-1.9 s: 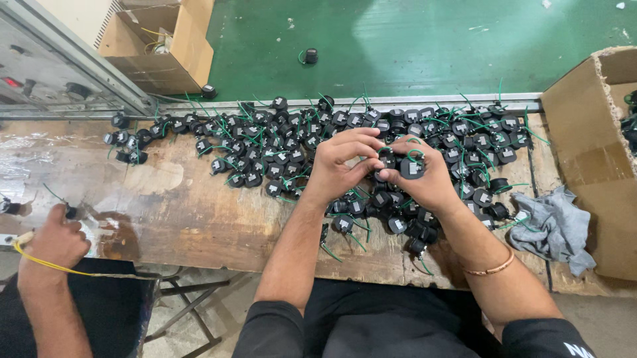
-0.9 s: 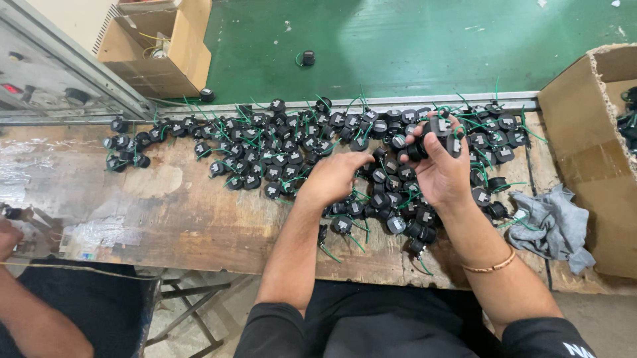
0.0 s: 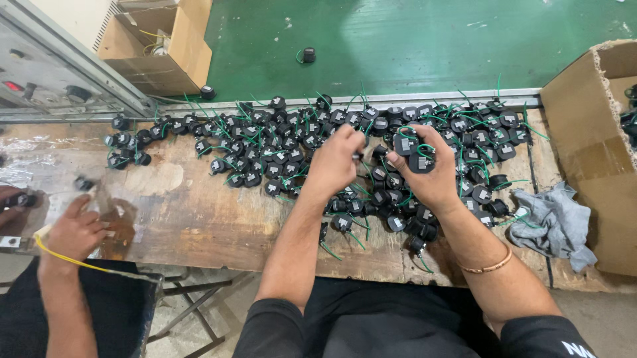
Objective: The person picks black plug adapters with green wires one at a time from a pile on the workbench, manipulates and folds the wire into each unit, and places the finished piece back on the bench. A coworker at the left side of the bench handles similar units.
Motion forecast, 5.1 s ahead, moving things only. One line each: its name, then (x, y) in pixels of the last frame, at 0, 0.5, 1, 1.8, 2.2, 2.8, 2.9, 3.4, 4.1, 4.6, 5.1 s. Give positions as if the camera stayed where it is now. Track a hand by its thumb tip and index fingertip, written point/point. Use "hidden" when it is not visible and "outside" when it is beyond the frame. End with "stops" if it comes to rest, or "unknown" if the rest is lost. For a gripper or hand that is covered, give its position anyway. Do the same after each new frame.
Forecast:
black plug adapter with green wire: (421, 162) (427, 151) (424, 164) (428, 169) (450, 151) (461, 136) (459, 141) (419, 146) (437, 159) (419, 169) (397, 169)
black plug adapter with green wire: (405, 143) (405, 129) (401, 149) (410, 153) (436, 131) (454, 122) (449, 125) (409, 129) (435, 137) (418, 149) (391, 152)
black plug adapter with green wire: (357, 155) (394, 157) (383, 173) (385, 165) (405, 143) (428, 131) (419, 132) (392, 141) (408, 136) (399, 144) hidden
black plug adapter with green wire: hidden hidden hidden hidden hidden (379, 153) (377, 154) (377, 174) (395, 157) (393, 158) hidden
left hand: (350, 155)/(360, 142) (390, 171)/(392, 160) (373, 152)/(370, 140) (382, 158)/(368, 152) (392, 161)/(388, 154) (366, 172)/(378, 172) (368, 167)/(374, 169) (374, 148)/(372, 144) (386, 156)/(381, 149) (378, 142)/(369, 139) (366, 136)/(360, 129)
right hand: (388, 155)/(404, 132) (407, 149)/(404, 118) (399, 168)/(397, 136) (392, 164)/(401, 145) (421, 142)/(433, 121) (449, 126)/(445, 109) (438, 132)/(442, 112) (404, 148)/(406, 120) (408, 158)/(431, 123) (390, 159)/(411, 132) (396, 174)/(390, 135)

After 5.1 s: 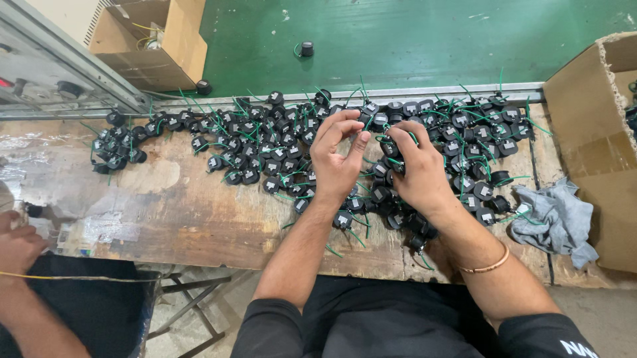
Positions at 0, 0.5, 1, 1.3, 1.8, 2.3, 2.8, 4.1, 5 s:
black plug adapter with green wire: (397, 165) (412, 157) hidden hidden hidden hidden hidden hidden hidden
black plug adapter with green wire: (391, 148) (405, 140) hidden hidden hidden hidden hidden hidden hidden
left hand: (366, 132)/(360, 125) (367, 132)/(360, 124) (373, 135)/(366, 125) (377, 138)/(371, 126) (374, 172)/(372, 159) (363, 179)/(367, 169) (372, 149)/(372, 144) (420, 166)/(425, 155) (375, 138)/(376, 134)
right hand: (397, 170)/(391, 130) (398, 152)/(406, 120) outside outside (421, 147)/(421, 136) (416, 147)/(417, 138) (405, 156)/(402, 151) (395, 186)/(389, 181) (388, 171)/(389, 169)

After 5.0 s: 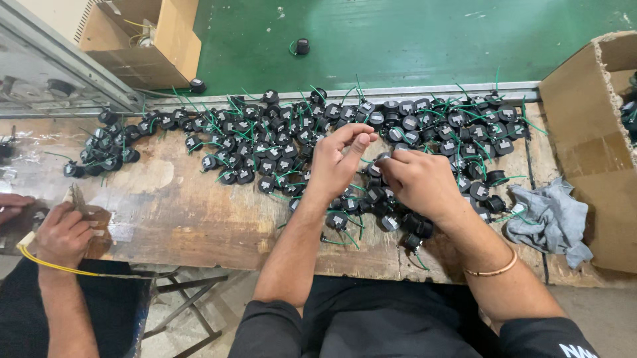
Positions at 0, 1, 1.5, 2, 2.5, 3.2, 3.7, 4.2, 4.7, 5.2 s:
black plug adapter with green wire: hidden hidden (384, 153) (401, 165) (393, 175) (398, 172) (396, 171) (429, 148) (430, 150) (424, 155)
black plug adapter with green wire: hidden hidden hidden hidden hidden hidden hidden (359, 193) (374, 169) (360, 148)
left hand: (370, 137)/(372, 133) (351, 166)/(356, 159) (377, 145)/(372, 141) (383, 152)/(389, 144) (396, 163)/(384, 143) (396, 161)/(395, 153) (395, 165)/(391, 161) (362, 206)/(363, 184) (367, 163)/(372, 160) (360, 144)/(363, 133)
right hand: (383, 170)/(385, 168) (410, 149)/(410, 145) (385, 181)/(385, 141) (388, 180)/(388, 137) (390, 184)/(392, 129) (394, 183)/(399, 123) (395, 183)/(393, 129) (417, 153)/(423, 116) (415, 154)/(408, 135) (410, 163)/(399, 141)

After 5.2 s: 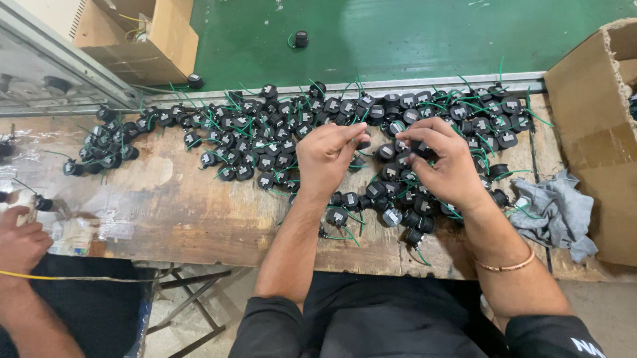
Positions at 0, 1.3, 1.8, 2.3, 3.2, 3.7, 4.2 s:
black plug adapter with green wire: (360, 142) (399, 162) (417, 146) (403, 158) (413, 160) (411, 163) (462, 143)
black plug adapter with green wire: hidden hidden (341, 160) (385, 155) (391, 163) (388, 168) (437, 143)
left hand: (360, 138)/(364, 127) (375, 156)/(369, 145) (337, 163)/(341, 157) (377, 155)/(372, 144) (387, 158)/(380, 143) (377, 155)/(374, 141) (336, 173)/(345, 170)
right hand: (412, 158)/(400, 135) (398, 174)/(402, 150) (406, 160)/(410, 126) (387, 184)/(385, 144) (390, 176)/(392, 146) (391, 182)/(389, 154) (438, 147)/(447, 133)

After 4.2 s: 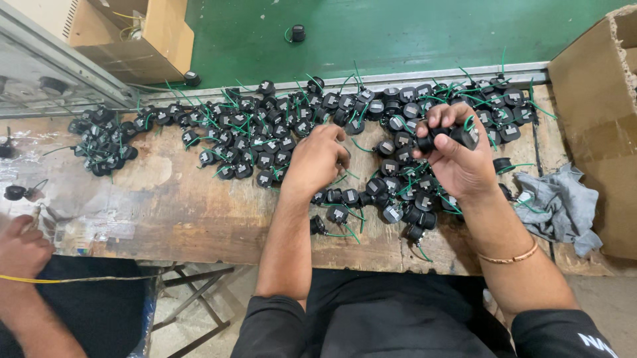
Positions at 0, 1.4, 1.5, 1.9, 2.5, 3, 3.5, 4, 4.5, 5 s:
black plug adapter with green wire: (464, 137) (432, 160) (423, 168) (441, 159) (470, 107) (442, 143) (443, 152) (445, 150) (433, 164) (461, 149)
black plug adapter with green wire: hidden (401, 154) (398, 161) (403, 148) (452, 123) (422, 127) (421, 138) (426, 134) (416, 149) (447, 130)
black plug adapter with green wire: hidden hidden hidden hidden (372, 175) (385, 148) (400, 160) (401, 155) (397, 159) (417, 146)
left hand: (336, 169)/(345, 166) (391, 163)/(383, 153) (389, 158)/(372, 153) (388, 155)/(377, 146) (378, 187)/(377, 163) (401, 160)/(378, 145) (365, 140)/(353, 111) (382, 152)/(377, 144) (395, 153)/(378, 148) (388, 149)/(378, 134)
right hand: (439, 142)/(448, 128) (395, 171)/(401, 143) (389, 177)/(395, 149) (400, 168)/(412, 141) (489, 113)/(463, 97) (421, 148)/(416, 116) (415, 163)/(413, 123) (416, 163)/(422, 115) (399, 177)/(410, 136) (432, 159)/(447, 112)

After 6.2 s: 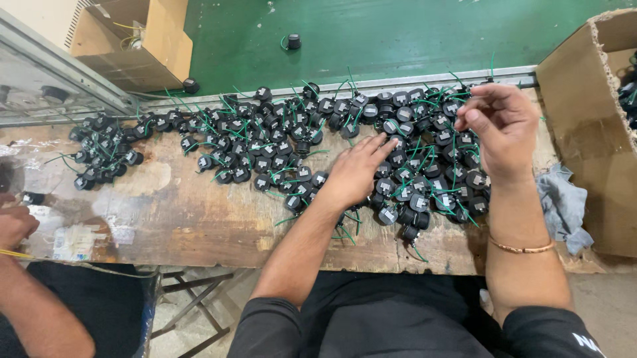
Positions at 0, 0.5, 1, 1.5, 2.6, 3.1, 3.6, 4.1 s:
black plug adapter with green wire: hidden (371, 160) (378, 151) hidden (397, 148) (388, 162) (398, 163) (416, 149)
left hand: (368, 171)/(394, 141) (360, 162)/(374, 145) (379, 155)/(382, 149) (396, 168)/(403, 162) (386, 153)/(380, 146) (371, 143)/(364, 140) (382, 182)/(397, 170) (364, 141)/(366, 133)
right hand: (472, 111)/(478, 95) (447, 122)/(450, 111) (401, 171)/(382, 146) (401, 167)/(387, 149) (395, 160)/(402, 114) (383, 175)/(399, 127) (385, 185)/(421, 125) (401, 149)/(403, 122)

